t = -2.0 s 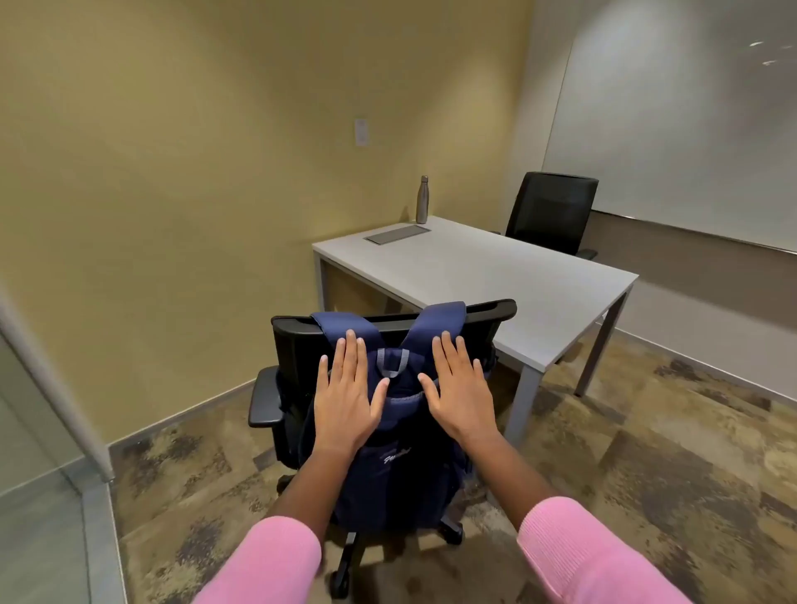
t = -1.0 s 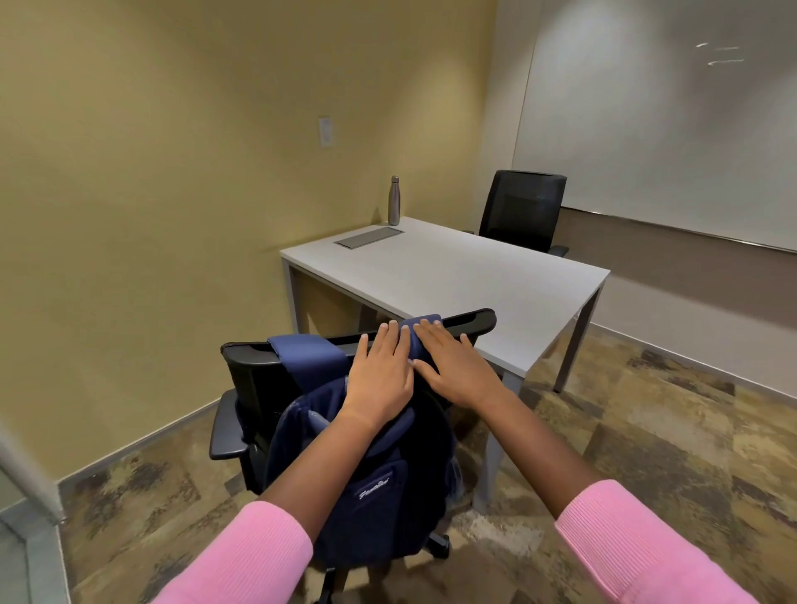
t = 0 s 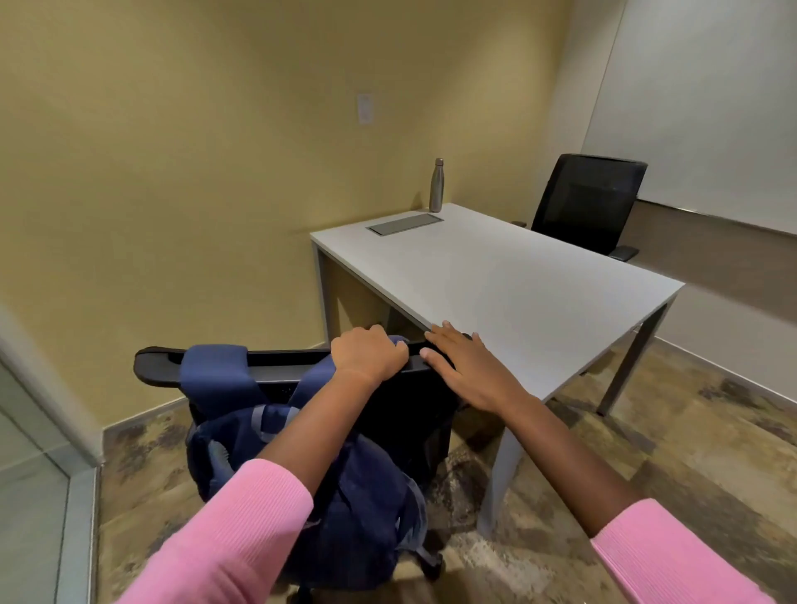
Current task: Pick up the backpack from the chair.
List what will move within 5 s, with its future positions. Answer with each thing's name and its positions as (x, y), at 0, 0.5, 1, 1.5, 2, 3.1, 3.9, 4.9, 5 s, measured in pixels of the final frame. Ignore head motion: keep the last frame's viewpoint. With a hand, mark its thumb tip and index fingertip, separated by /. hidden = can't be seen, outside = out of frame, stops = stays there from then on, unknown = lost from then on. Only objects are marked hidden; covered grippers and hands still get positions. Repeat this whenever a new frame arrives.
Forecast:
navy blue backpack: (326, 496) (330, 485) (337, 479) (326, 490) (348, 484) (326, 481) (331, 503) (276, 550) (277, 552)
black mesh office chair: (349, 448) (355, 434) (368, 429) (368, 440) (377, 434) (352, 444) (356, 450) (337, 433) (337, 433)
left hand: (397, 339)/(374, 340) (408, 332)/(389, 331) (418, 333)/(398, 324) (413, 337)/(380, 330) (429, 345)/(400, 327) (433, 378)/(418, 339) (357, 477)/(338, 398) (280, 490)/(300, 470) (289, 491)/(305, 469)
right hand: (423, 349)/(423, 330) (436, 316)/(429, 307) (413, 345)/(393, 334) (407, 340)/(402, 354) (430, 337)/(427, 332) (438, 366)/(419, 317) (457, 353)/(425, 322) (304, 539)/(343, 425) (278, 536)/(330, 423)

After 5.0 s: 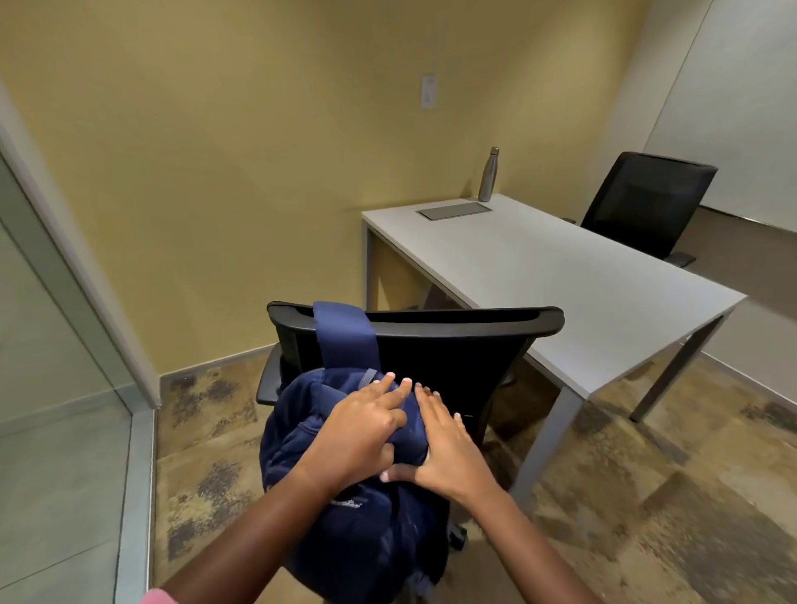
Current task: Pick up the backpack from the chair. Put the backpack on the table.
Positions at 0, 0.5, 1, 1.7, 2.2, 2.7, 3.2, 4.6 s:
navy blue backpack: (355, 488) (360, 471) (337, 467) (305, 469) (258, 471) (202, 418) (146, 361) (139, 217)
left hand: (391, 430)/(400, 415) (400, 418)/(420, 355) (360, 326)/(375, 316) (270, 300)/(279, 308) (195, 381)/(208, 349) (161, 341)/(95, 292) (84, 265)/(67, 222) (80, 117)/(61, 85)
right hand: (377, 467)/(418, 380) (428, 435)/(414, 403) (413, 439)/(397, 406) (369, 417)/(346, 382) (314, 400)/(285, 369) (228, 311)/(202, 282) (202, 252)/(194, 241) (202, 196)/(226, 194)

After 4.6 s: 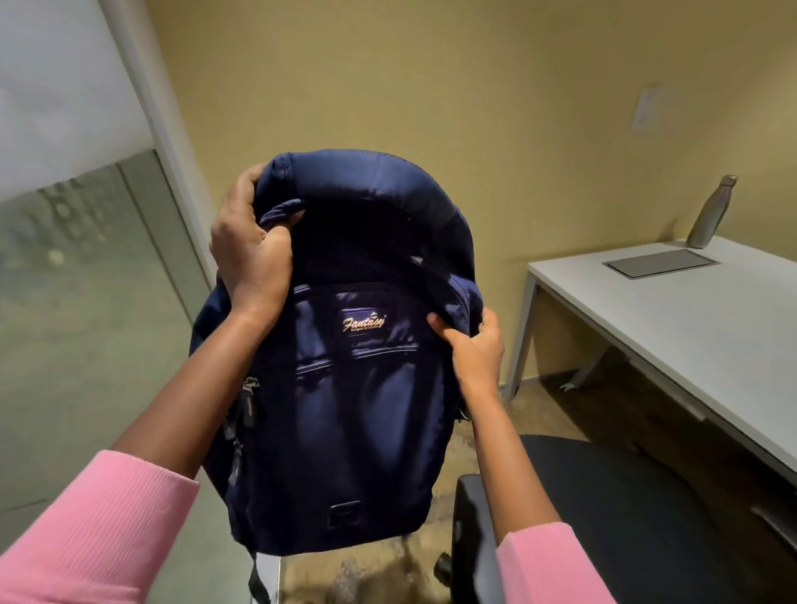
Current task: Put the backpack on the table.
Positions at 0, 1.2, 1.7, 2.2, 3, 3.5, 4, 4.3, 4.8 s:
navy blue backpack: (349, 361) (443, 272) (481, 241) (522, 225) (605, 184) (606, 194) (602, 209) (603, 215) (600, 221)
left hand: (291, 216)/(273, 168) (402, 179)/(396, 162) (458, 164)/(457, 147) (509, 154)/(509, 136) (584, 122)/(581, 108) (591, 136)/(586, 121) (589, 150)/(582, 135) (586, 163)/(586, 142) (597, 217)/(601, 193)
right hand: (430, 314)/(458, 306) (493, 240)/(492, 237) (523, 223)/(522, 218) (561, 205)/(560, 200) (652, 153)/(656, 150) (652, 152)/(650, 154) (647, 162)/(648, 168) (647, 175)/(658, 171) (618, 213)/(632, 207)

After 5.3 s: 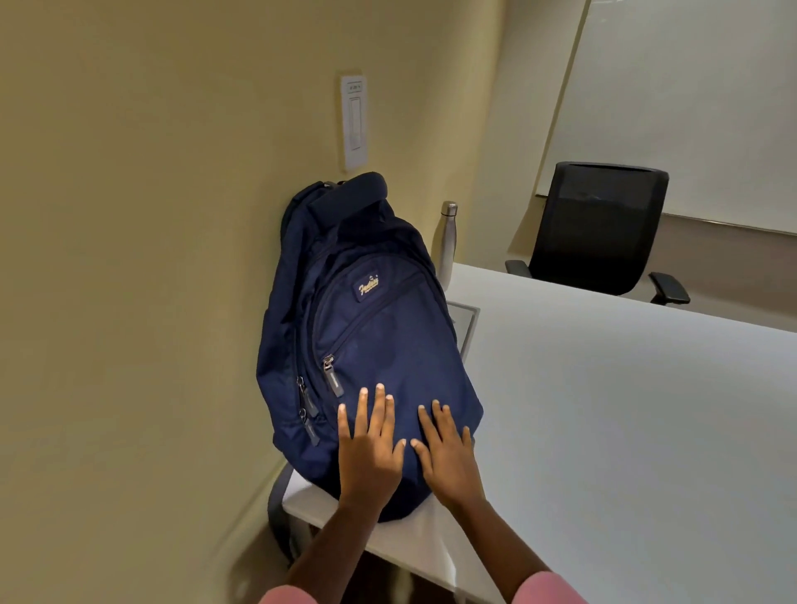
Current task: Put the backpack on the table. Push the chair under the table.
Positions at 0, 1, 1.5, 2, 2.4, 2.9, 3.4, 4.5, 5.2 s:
left hand: (402, 455)/(385, 415) outside outside unknown
right hand: (416, 437)/(424, 403) outside outside unknown

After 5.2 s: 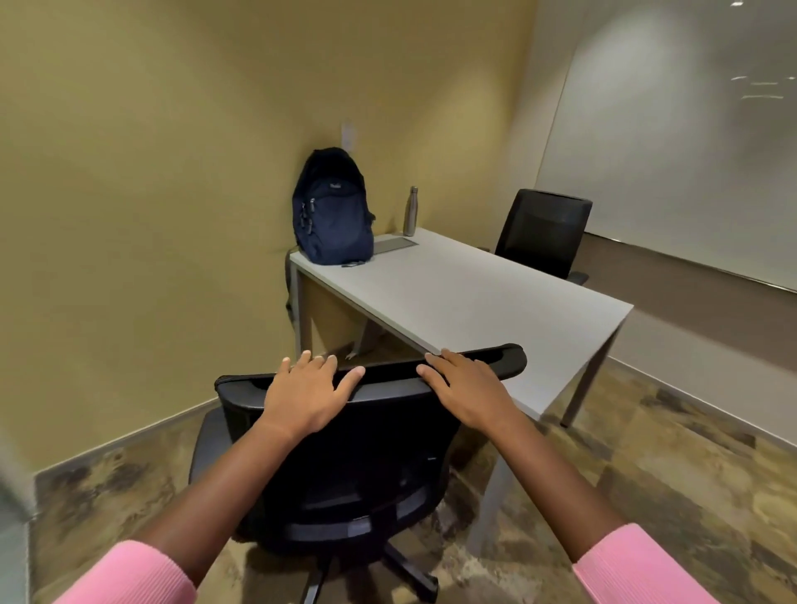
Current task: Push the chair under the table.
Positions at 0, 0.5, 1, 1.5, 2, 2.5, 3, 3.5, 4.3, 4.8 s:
black mesh office chair: (355, 467) (351, 469) (342, 463) (337, 436) (318, 424) (317, 405) (324, 376) (302, 361) (277, 348) (274, 332)
left hand: (356, 369)/(332, 356) (342, 363)/(332, 356) (300, 348)/(299, 348) (288, 317)/(293, 321) (251, 300)/(260, 310) (256, 285)/(265, 294) (282, 270)/(286, 286) (252, 254)/(265, 259) (231, 244)/(246, 250) (238, 231)/(254, 239)
right hand: (422, 366)/(425, 352) (419, 385)/(419, 349) (375, 381)/(388, 345) (346, 348)/(372, 326) (295, 338)/(339, 321) (295, 319)/(337, 306) (363, 278)/(381, 294) (304, 266)/(334, 290) (260, 266)/(297, 281) (256, 246)/(293, 269)

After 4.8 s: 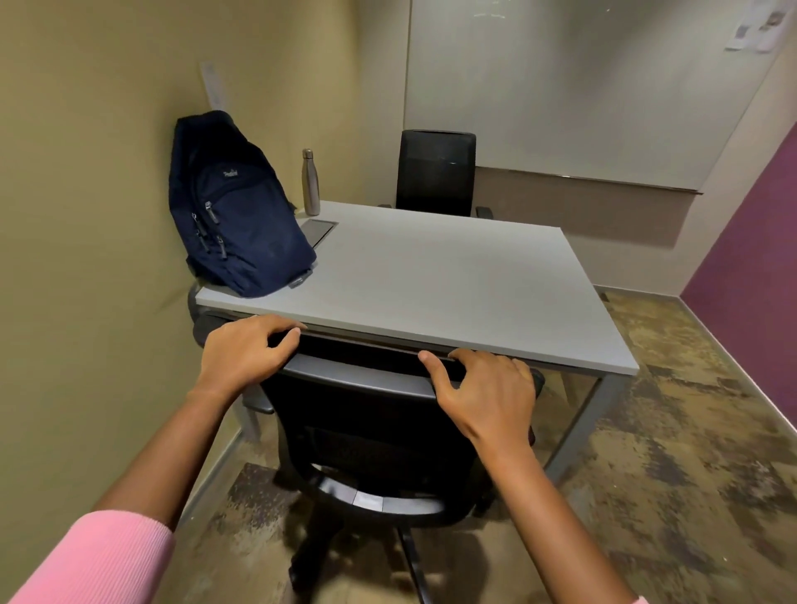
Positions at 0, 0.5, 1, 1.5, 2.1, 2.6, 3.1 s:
black mesh office chair: (380, 448) (345, 389) (336, 348) (332, 328) (337, 331) (323, 326) (323, 326)
left hand: (295, 328)/(302, 326) (286, 279)/(292, 285) (285, 249)/(288, 255) (281, 231)/(287, 245) (291, 246)/(294, 228) (302, 255)/(295, 227) (308, 260)/(295, 228)
right hand: (421, 355)/(449, 357) (388, 300)/(411, 312) (373, 265)/(395, 280) (369, 247)/(389, 262) (381, 250)/(395, 255) (347, 262)/(371, 239) (343, 261)/(374, 239)

